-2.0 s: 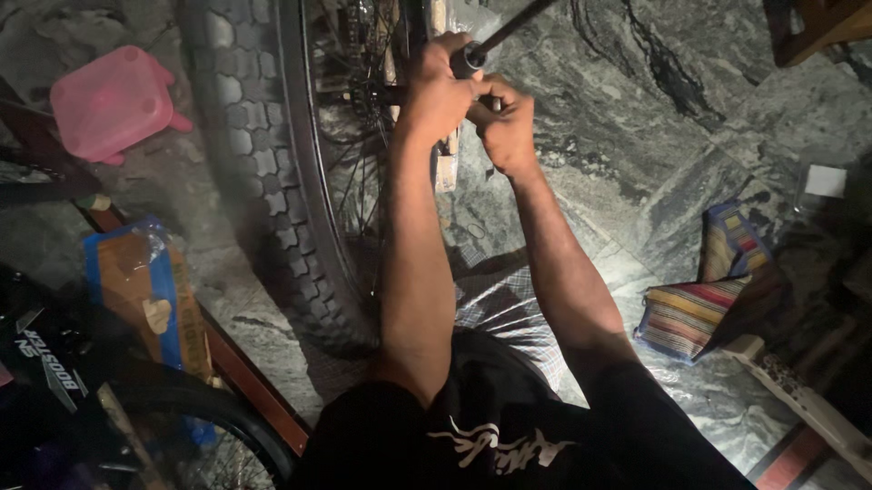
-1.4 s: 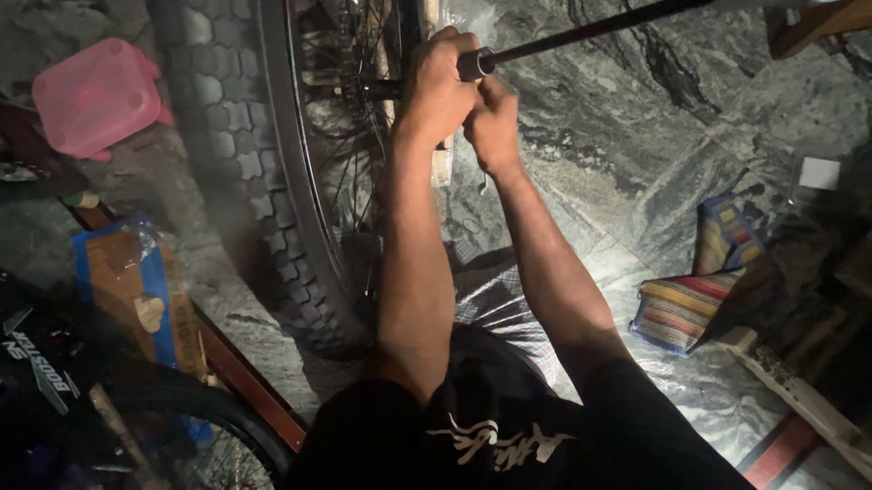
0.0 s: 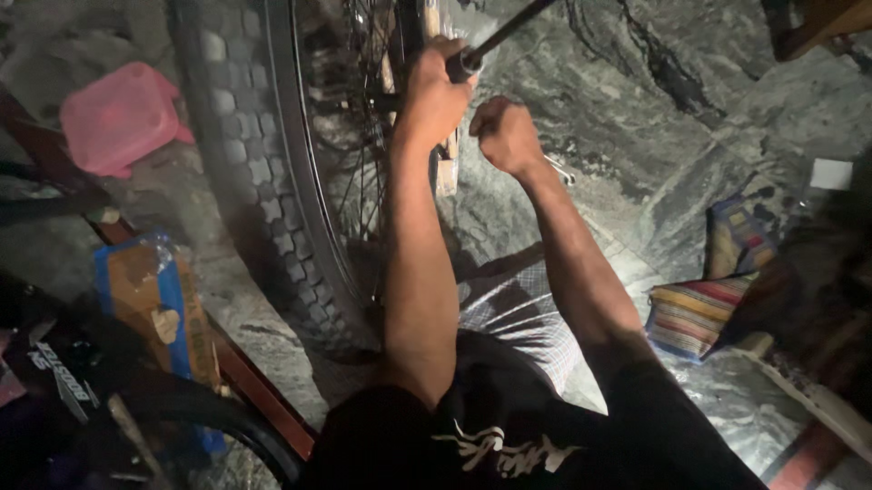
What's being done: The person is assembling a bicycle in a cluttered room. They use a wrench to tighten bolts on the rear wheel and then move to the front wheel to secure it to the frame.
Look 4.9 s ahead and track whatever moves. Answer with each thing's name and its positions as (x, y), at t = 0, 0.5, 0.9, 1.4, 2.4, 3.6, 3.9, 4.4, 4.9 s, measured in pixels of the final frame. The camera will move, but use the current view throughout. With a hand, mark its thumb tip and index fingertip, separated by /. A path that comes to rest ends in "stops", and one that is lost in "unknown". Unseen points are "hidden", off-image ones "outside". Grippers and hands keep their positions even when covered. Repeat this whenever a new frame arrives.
silver wrench: (518, 147) (541, 147) (498, 113) (488, 132) hidden (496, 105) hidden hidden hidden
black kickstand: (520, 20) (504, 31) (486, 30) (506, 31) (509, 27) (602, 39) (613, 40) (618, 27) (636, 46)
left hand: (469, 76)/(469, 51) (468, 74)/(454, 42) (471, 75)/(468, 50) (470, 89)/(469, 67) (480, 76)/(473, 52) (490, 91)/(471, 70) stops
right hand: (491, 132)/(473, 127) (490, 135)/(471, 126) (479, 120)/(467, 104) (472, 151)/(456, 129) (478, 107)/(473, 92) (449, 109)/(449, 98) (462, 103)/(455, 97) (456, 108)/(462, 104) (453, 108)/(451, 104)

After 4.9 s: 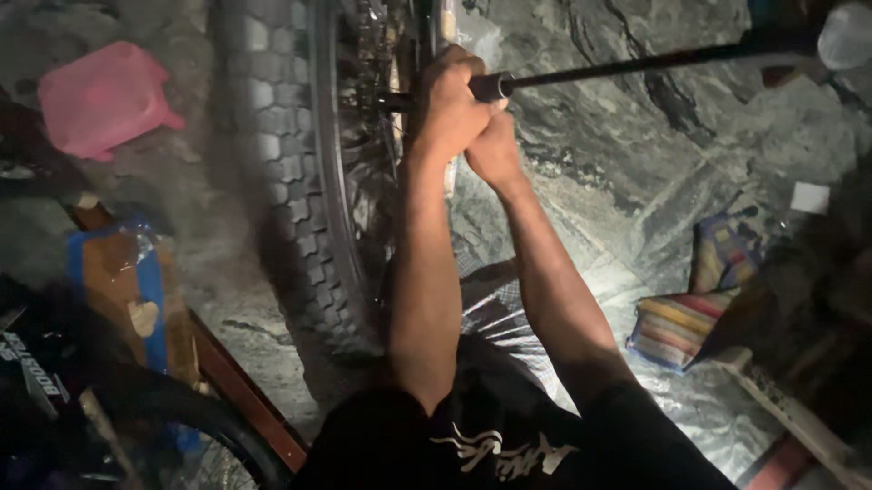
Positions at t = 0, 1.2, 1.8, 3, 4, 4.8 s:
silver wrench: hidden hidden hidden (494, 133) (522, 141) (517, 85)
black kickstand: (640, 64) (631, 53) (630, 55) (634, 107) (623, 132) (620, 130)
left hand: (499, 100)/(483, 83) (495, 96)/(478, 84) (497, 96)/(473, 84) (455, 134)/(433, 94) (489, 114)/(466, 88) (489, 120)/(469, 83)
right hand: (459, 114)/(457, 110) (456, 108)/(463, 103) (451, 118)/(455, 111) (501, 126)/(486, 137) (485, 125)/(476, 127) (480, 146)/(467, 144)

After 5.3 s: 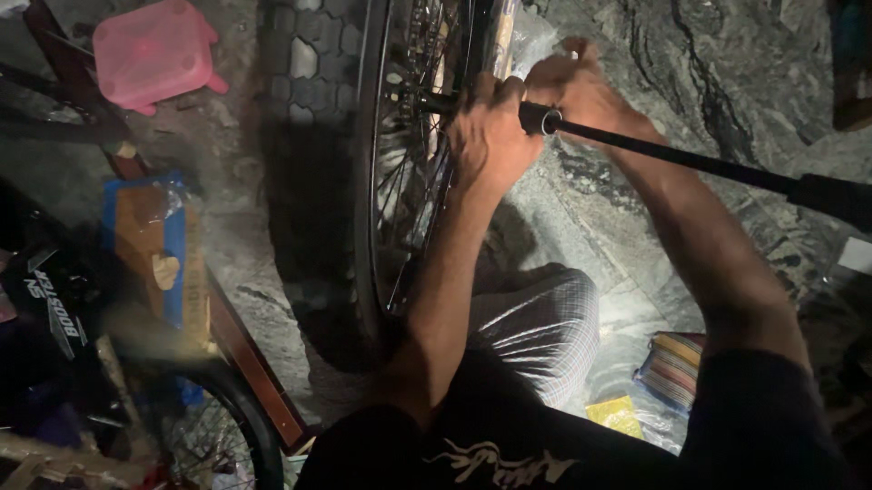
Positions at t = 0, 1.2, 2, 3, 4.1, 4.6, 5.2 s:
silver wrench: (572, 57) hidden (498, 190) hidden hidden (483, 222) (497, 213)
bicycle with knobby tire: (431, 102) (435, 102) (456, 104) (504, 132) (483, 126) (430, 147) (454, 170)
black kickstand: (674, 157) (671, 151) (605, 167) stops
left hand: (532, 126)/(516, 93) (557, 107)/(533, 107) (297, 440)/(307, 430) outside outside outside outside
right hand: (537, 119)/(536, 105) (495, 150)/(500, 131) (497, 133)/(499, 117) (502, 145)/(504, 134) (499, 154)/(493, 156) (485, 171)/(477, 165) (470, 154)/(486, 131)

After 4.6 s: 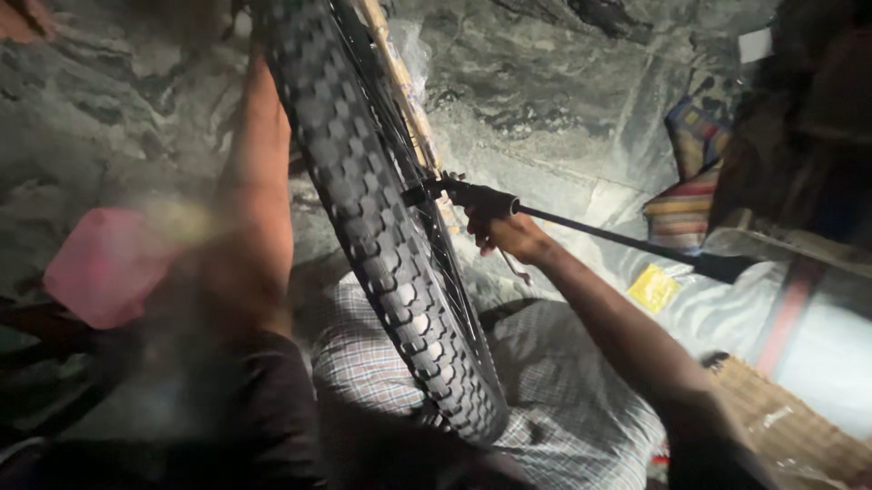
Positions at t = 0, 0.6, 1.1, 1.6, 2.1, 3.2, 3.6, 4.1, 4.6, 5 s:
silver wrench: (499, 249) (501, 232) (503, 219) (529, 209) (558, 198) hidden hidden hidden (521, 279) hidden
bicycle with knobby tire: (402, 199) (436, 209) (443, 218) (428, 240) (430, 247) (426, 245) (420, 247) (424, 242) (436, 238) (449, 229)
black kickstand: (599, 233) (599, 233) (599, 233) (599, 233) (586, 207) (595, 176) stops
left hand: (277, 25)/(280, 47) (343, 37)/(330, 51) (340, 60)/(332, 76) (332, 106)/(331, 118) (334, 113)/(331, 124) (332, 119)/(328, 126) (319, 161)/(315, 169) (337, 125)/(331, 131) (339, 117)/(333, 122) (345, 95)/(337, 99)
right hand: (475, 213)/(464, 210) (454, 206)/(452, 180) (494, 227)/(491, 210) (477, 238)/(474, 224) (558, 186)/(553, 180) (511, 220)/(510, 215) (470, 203)/(468, 191) (489, 229)/(484, 223) (496, 248)/(490, 243) (476, 222)/(480, 211)

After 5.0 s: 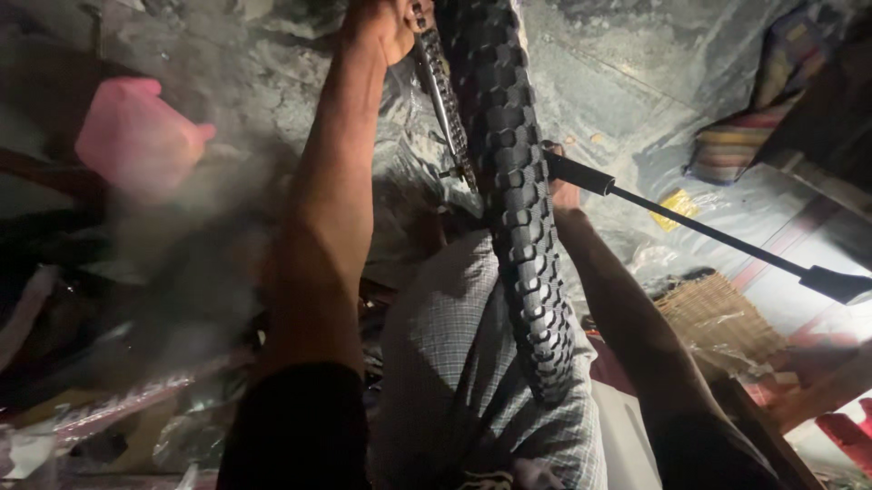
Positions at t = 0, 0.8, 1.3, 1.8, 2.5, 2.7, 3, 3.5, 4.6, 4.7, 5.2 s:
silver wrench: hidden hidden hidden hidden hidden hidden hidden hidden (691, 249) (713, 186) (768, 203)
bicycle with knobby tire: (504, 163) (504, 159) (512, 165) (497, 154) (512, 139) (510, 137) (505, 158) (497, 157) (507, 139) (510, 134) (484, 122)
left hand: outside/(402, 3) outside outside (391, 6)/outside (555, 326)/(545, 298) (484, 312)/(491, 304) (490, 346)/(485, 287) (589, 349)/(516, 312) (579, 304)/(495, 270) (582, 296)/(489, 257) (543, 237)/(511, 230)
right hand: (536, 166)/(541, 153) (520, 180)/(522, 165) (549, 214)/(548, 207) (546, 166)/(545, 157) (526, 155)/(513, 148) (529, 160)/(516, 155) (543, 160)/(530, 157) (543, 166)/(541, 158) (716, 196)/(701, 202) (733, 135)/(717, 147) (739, 153)/(734, 171)

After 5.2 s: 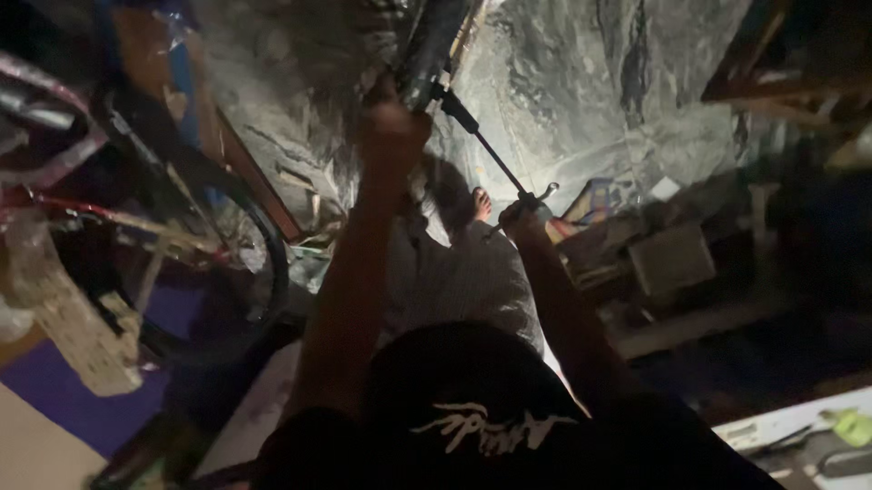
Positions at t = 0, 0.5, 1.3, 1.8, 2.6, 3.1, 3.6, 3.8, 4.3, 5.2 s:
silver wrench: (526, 208) (537, 87) (496, 86) (482, 73) hidden hidden hidden (487, 76) (471, 78) hidden
black kickstand: (490, 150) (486, 152) (486, 152) (486, 152) (486, 152) (515, 156) (511, 153) (501, 152) (500, 152) hidden
left hand: (417, 113)/(403, 95) (416, 101)/(392, 91) (436, 184)/(429, 185) (479, 155)/(480, 146) (452, 179)/(464, 178) (513, 103)/(513, 109) (505, 108)/(501, 113) (495, 104)/(489, 107) (481, 94)/(475, 100) (503, 105)/(497, 93)
right hand: (529, 172)/(523, 181) (528, 72)/(524, 81) (505, 83)/(498, 80) (484, 72)/(487, 69) (485, 71)/(464, 59) (476, 70)/(458, 64) (475, 74)/(472, 68) (492, 79)/(490, 75) (476, 80)/(475, 76) (474, 67)/(463, 65)

